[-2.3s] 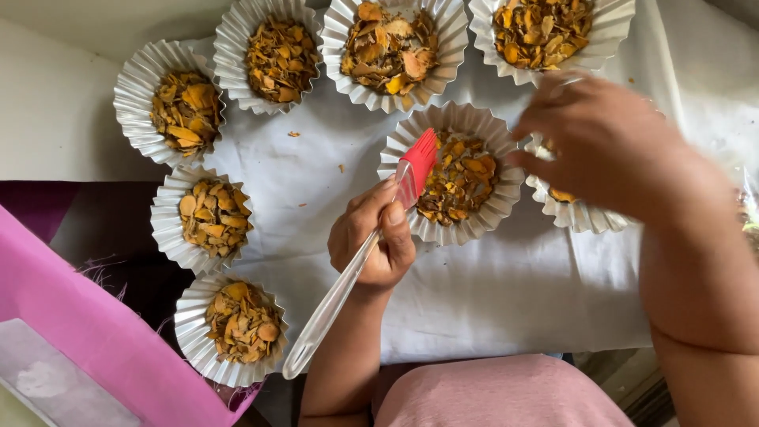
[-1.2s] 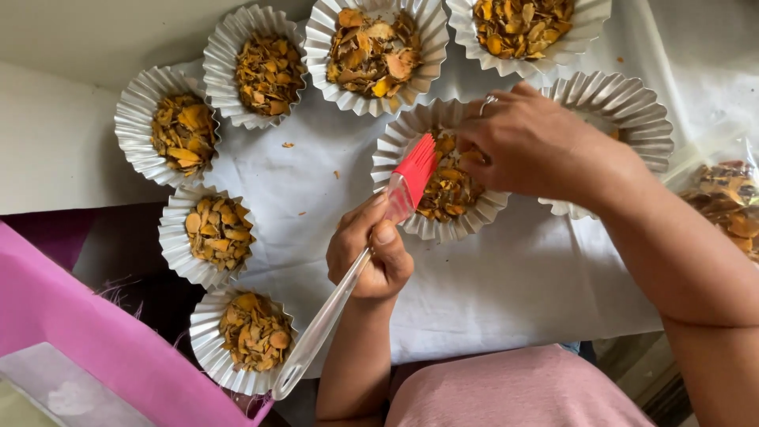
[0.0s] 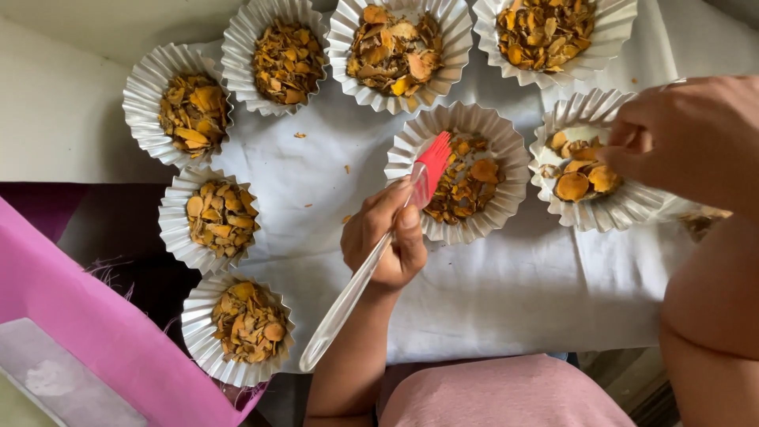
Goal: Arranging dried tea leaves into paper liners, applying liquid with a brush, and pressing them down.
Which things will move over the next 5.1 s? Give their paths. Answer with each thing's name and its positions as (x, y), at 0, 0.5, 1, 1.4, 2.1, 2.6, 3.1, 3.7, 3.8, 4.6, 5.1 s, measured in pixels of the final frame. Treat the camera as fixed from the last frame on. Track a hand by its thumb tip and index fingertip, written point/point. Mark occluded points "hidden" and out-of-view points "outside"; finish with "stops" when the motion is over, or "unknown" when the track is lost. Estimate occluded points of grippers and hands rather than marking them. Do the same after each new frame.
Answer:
red silicone brush with clear handle: (382, 244) (382, 249) (382, 249) (388, 262) (408, 202) (387, 201) (276, 178) (260, 172) (261, 173) (232, 209) (202, 323)
fluted metal mold with fine dried bits: (457, 172) (457, 172) (457, 172) (457, 172) (462, 180) (443, 191) (343, 204) (303, 227) stops
fluted metal mold with larger dried slices: (601, 160) (601, 160) (601, 160) (601, 160) (640, 150) (615, 153) (457, 179) (439, 172) (441, 166) (427, 175) (427, 175)
left hand: (409, 212)/(404, 190) (409, 216)/(403, 192) (411, 219)/(411, 190) (412, 229)/(410, 204) (423, 187)/(423, 176) (389, 195)/(411, 189) (289, 179)/(301, 189) (267, 183)/(273, 188) (269, 182)/(273, 188) (245, 206)/(256, 219) (214, 295)/(224, 257)
right hand: (597, 147)/(617, 153) (489, 164)/(503, 172) (483, 181)/(482, 171) (468, 155)/(460, 143) (617, 137)/(632, 135) (579, 171)/(560, 166) (446, 247)/(422, 203) (452, 236)/(414, 205) (460, 234)/(421, 200) (352, 228)/(355, 211) (338, 208)/(332, 195)

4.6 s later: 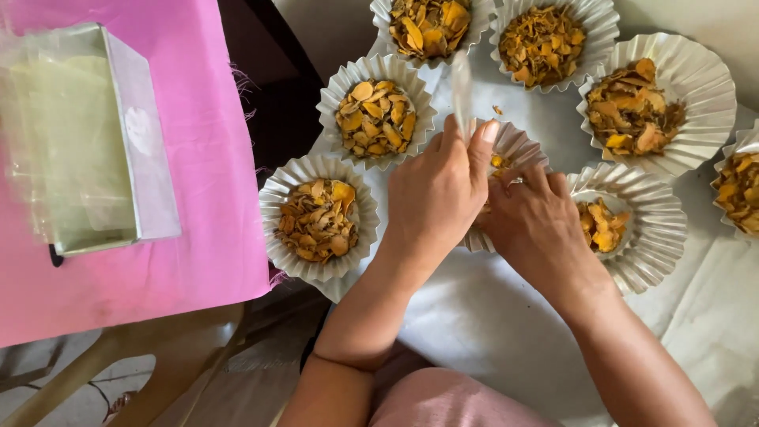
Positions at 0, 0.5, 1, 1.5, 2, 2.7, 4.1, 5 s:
red silicone brush with clear handle: (465, 125) (388, 196) (414, 197) (410, 179) (408, 181) (410, 197) (383, 201) (410, 201)
left hand: (494, 133)/(462, 148) (439, 184)/(445, 159) (461, 188)/(464, 167) (451, 164)/(456, 146) (448, 156)/(459, 138) (448, 183)/(457, 169) (408, 176)/(425, 158) (450, 179)/(453, 163)
right hand: (487, 215)/(499, 204) (511, 192)/(512, 178) (526, 185)/(528, 176) (623, 231)/(631, 233) (484, 190)/(496, 178) (524, 174)/(525, 161) (470, 182)/(475, 182) (558, 191)/(557, 182)

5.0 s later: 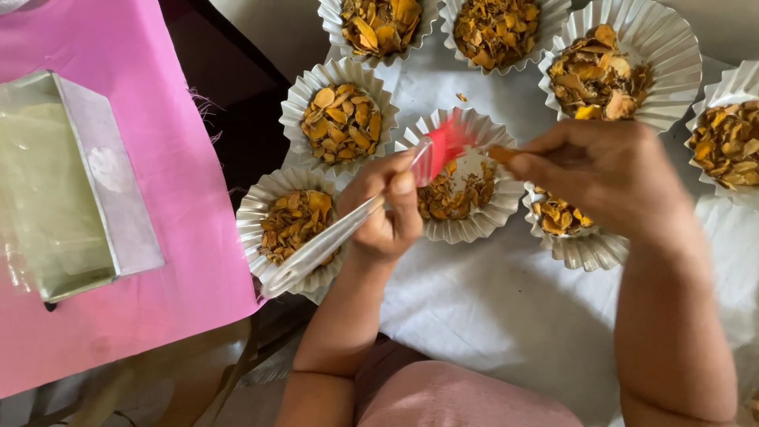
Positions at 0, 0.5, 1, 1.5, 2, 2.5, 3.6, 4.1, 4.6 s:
red silicone brush with clear handle: (370, 205) (361, 202) (373, 198) (370, 209) (381, 207) (397, 190) (356, 193) (362, 208) (353, 197)
left hand: (405, 179)/(409, 161) (394, 178)/(396, 153) (403, 178)/(403, 146) (400, 195)/(404, 170) (417, 186)/(420, 162) (436, 171)/(439, 153) (387, 170)/(401, 154) (387, 190)/(402, 174) (381, 177)/(395, 166)
right hand: (521, 174)/(520, 164) (535, 181)/(545, 172) (465, 177)/(469, 182) (500, 149)/(478, 160) (577, 196)/(573, 177) (423, 360)/(344, 353) (486, 191)/(474, 173) (503, 163)/(487, 142) (517, 189)/(509, 166)

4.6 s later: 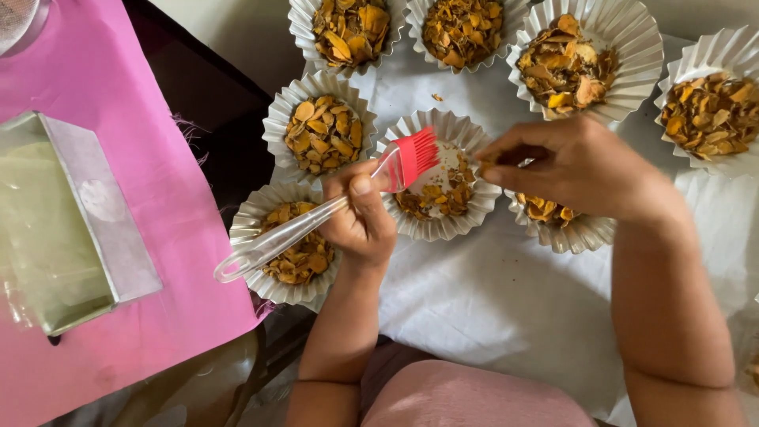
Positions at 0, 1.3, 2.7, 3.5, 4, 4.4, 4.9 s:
red silicone brush with clear handle: (334, 205) (326, 214) (326, 219) (355, 212) (335, 215) (331, 215) (327, 220)
left hand: (359, 182)/(374, 170) (346, 190)/(363, 174) (344, 197)/(353, 177) (376, 197)/(388, 184) (364, 190)/(377, 182) (359, 189)/(368, 177) (351, 191)/(368, 176)
right hand: (495, 182)/(485, 160) (449, 172)/(441, 166) (481, 177)/(482, 151) (469, 169)/(460, 160) (489, 171)/(479, 167) (539, 189)/(541, 165) (439, 191)/(449, 190)

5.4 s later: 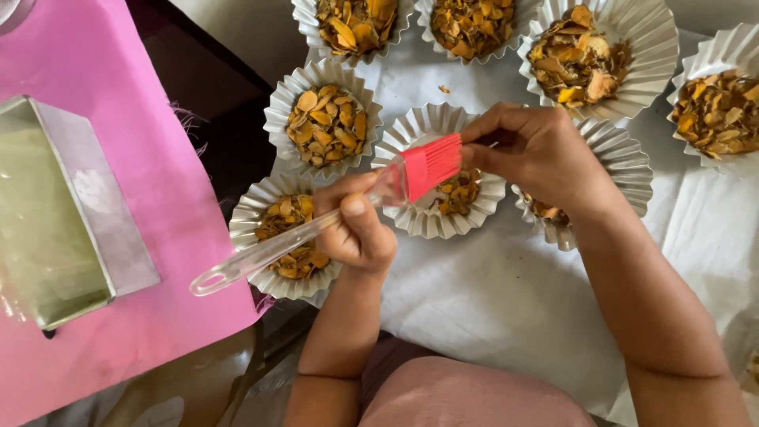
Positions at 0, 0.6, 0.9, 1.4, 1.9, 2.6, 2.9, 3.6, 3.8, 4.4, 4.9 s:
red silicone brush with clear handle: (334, 215) (339, 214) (339, 209) (334, 211) (334, 209) (317, 247) (333, 258) (356, 221) (354, 220) (342, 221) (322, 227)
left hand: (358, 198)/(375, 182) (365, 191)/(373, 173) (365, 187)/(373, 168) (358, 185)/(374, 168) (356, 182)/(372, 167) (343, 229)/(339, 200) (361, 226)/(361, 198) (384, 198)/(375, 175) (383, 196)/(373, 175) (366, 190)/(366, 171) (349, 202)/(356, 182)
right hand: (464, 159)/(458, 142) (492, 157)/(476, 148) (565, 187)/(560, 174) (453, 196)/(447, 184) (452, 192)/(442, 169) (451, 176)/(439, 139) (458, 162)/(451, 125) (565, 177)/(562, 165) (555, 165)/(573, 164) (434, 187)/(437, 183) (453, 166)/(449, 152)

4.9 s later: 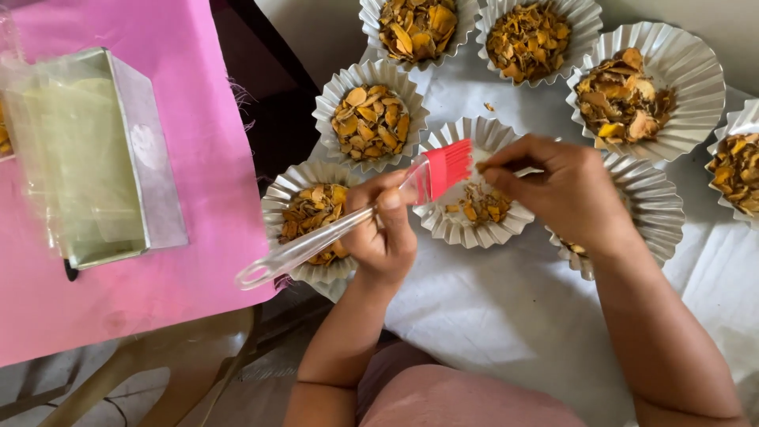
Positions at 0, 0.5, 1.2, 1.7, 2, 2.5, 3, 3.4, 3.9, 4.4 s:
red silicone brush with clear handle: (362, 215) (370, 235) (380, 207) (376, 208) (376, 204) (377, 217) (369, 220) (382, 203) (414, 179) (457, 190)
fluted metal mold with larger dried slices: (615, 215) (615, 215) (615, 215) (615, 215) (615, 215) (615, 215) (615, 215) (615, 215) (616, 218) (648, 260)
left hand: (393, 195)/(401, 178) (399, 214)/(406, 191) (408, 191)/(414, 175) (405, 186)/(416, 172) (406, 183)/(417, 171) (400, 200)/(413, 184) (396, 199)/(403, 182) (415, 184)/(420, 172) (450, 174)/(458, 168) (497, 193)/(497, 189)
right hand: (492, 179)/(490, 166) (509, 168)/(508, 156) (536, 195)/(551, 167) (468, 195)/(483, 179) (474, 192)/(477, 189) (501, 176)/(498, 160) (514, 179)/(506, 160) (602, 206)/(596, 185) (580, 181)/(568, 161) (625, 210)/(634, 226)

